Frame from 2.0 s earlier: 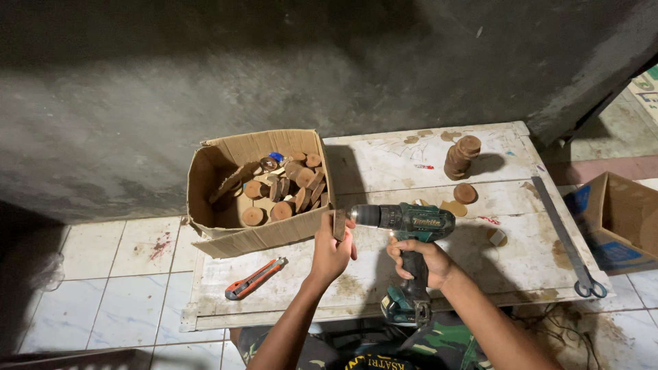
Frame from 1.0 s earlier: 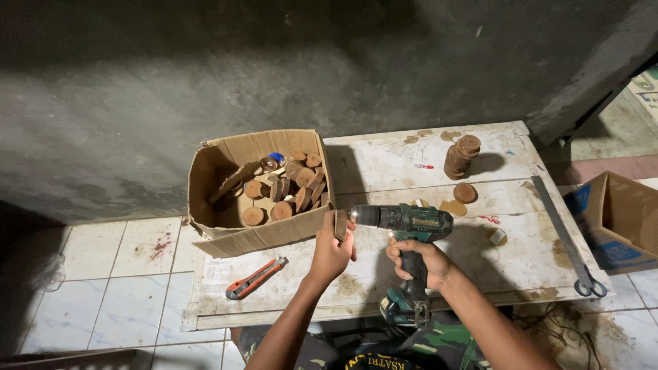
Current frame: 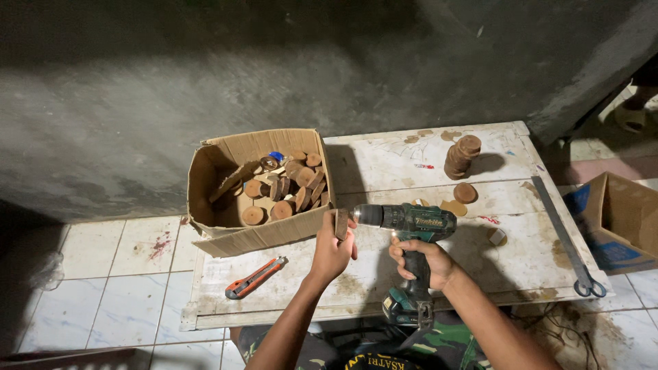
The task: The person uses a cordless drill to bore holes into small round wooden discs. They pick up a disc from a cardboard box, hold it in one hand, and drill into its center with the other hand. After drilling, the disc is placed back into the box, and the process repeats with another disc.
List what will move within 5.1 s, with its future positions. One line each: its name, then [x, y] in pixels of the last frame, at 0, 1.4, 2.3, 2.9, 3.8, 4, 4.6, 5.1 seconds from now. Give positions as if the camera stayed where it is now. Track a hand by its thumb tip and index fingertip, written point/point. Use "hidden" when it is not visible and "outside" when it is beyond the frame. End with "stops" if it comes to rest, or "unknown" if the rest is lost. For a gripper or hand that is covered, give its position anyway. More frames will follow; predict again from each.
round wooden disc: [340, 224] [341, 226] [339, 225] [338, 225] [334, 224] [347, 230] [345, 217] [351, 210]
left hand: [348, 232]/[352, 223] [345, 234]/[346, 223] [347, 231]/[351, 222] [346, 232]/[348, 225] [354, 243]/[344, 221] [364, 236]/[357, 220] [356, 207]/[359, 207] [374, 216]/[345, 187]
right hand: [399, 245]/[396, 245] [396, 246]/[394, 249] [398, 245]/[395, 245] [403, 247]/[398, 245] [412, 241]/[406, 241] [409, 239]/[404, 241] [398, 235]/[392, 235] [396, 233]/[393, 239]

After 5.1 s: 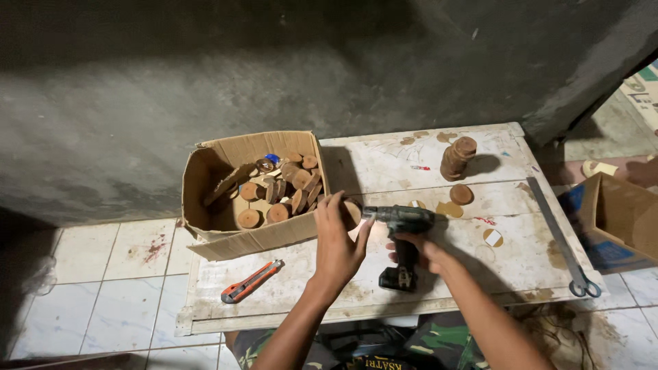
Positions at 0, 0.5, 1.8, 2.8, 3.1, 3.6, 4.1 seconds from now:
round wooden disc: [349, 215] [342, 215] [465, 191] stops
round wooden disc: [248, 219] [248, 219] [248, 219] [248, 219] [248, 219] [252, 205] [259, 183]
left hand: [371, 220]/[342, 191] [327, 206]/[337, 196] [331, 266]/[317, 242] [325, 260]/[311, 243] [279, 225]/[258, 208] [247, 207]/[245, 202] [264, 177]/[274, 170]
right hand: [394, 235]/[391, 241] [389, 251]/[409, 253] [458, 202]/[471, 190] [419, 243]/[419, 241] stops

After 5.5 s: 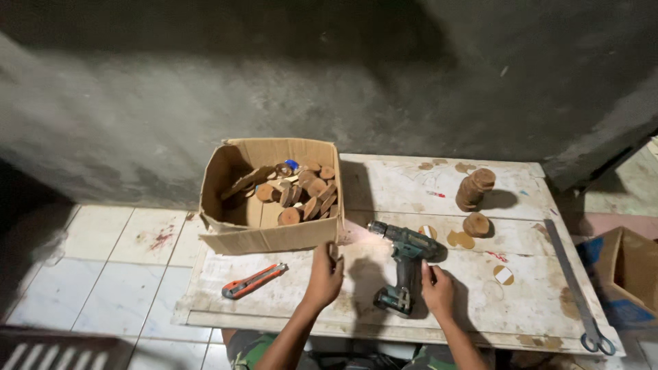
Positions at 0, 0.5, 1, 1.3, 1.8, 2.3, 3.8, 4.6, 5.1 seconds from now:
green cordless drill: [407, 255] [407, 255] [407, 255] [407, 255] [406, 255] [413, 252] [417, 272] stops
round wooden disc: [333, 252] hidden hidden hidden [265, 223] stops
round wooden disc: [289, 217] hidden hidden hidden [312, 221] [336, 249] [343, 246] stops
left hand: [340, 257]/[337, 246] [271, 214]/[261, 195] [296, 224]/[290, 217] [287, 224]/[291, 217] [319, 226]/[318, 224] [342, 261]/[345, 239] [343, 239]/[355, 230] [353, 251]/[357, 246] [356, 253]/[355, 244]
right hand: [424, 263]/[426, 283] [408, 272]/[414, 276] [408, 269]/[415, 281] [410, 269]/[414, 279] [390, 269]/[415, 265] [397, 267]/[404, 269] [402, 278]/[392, 277] [402, 276]/[390, 274] [400, 280]/[390, 271]

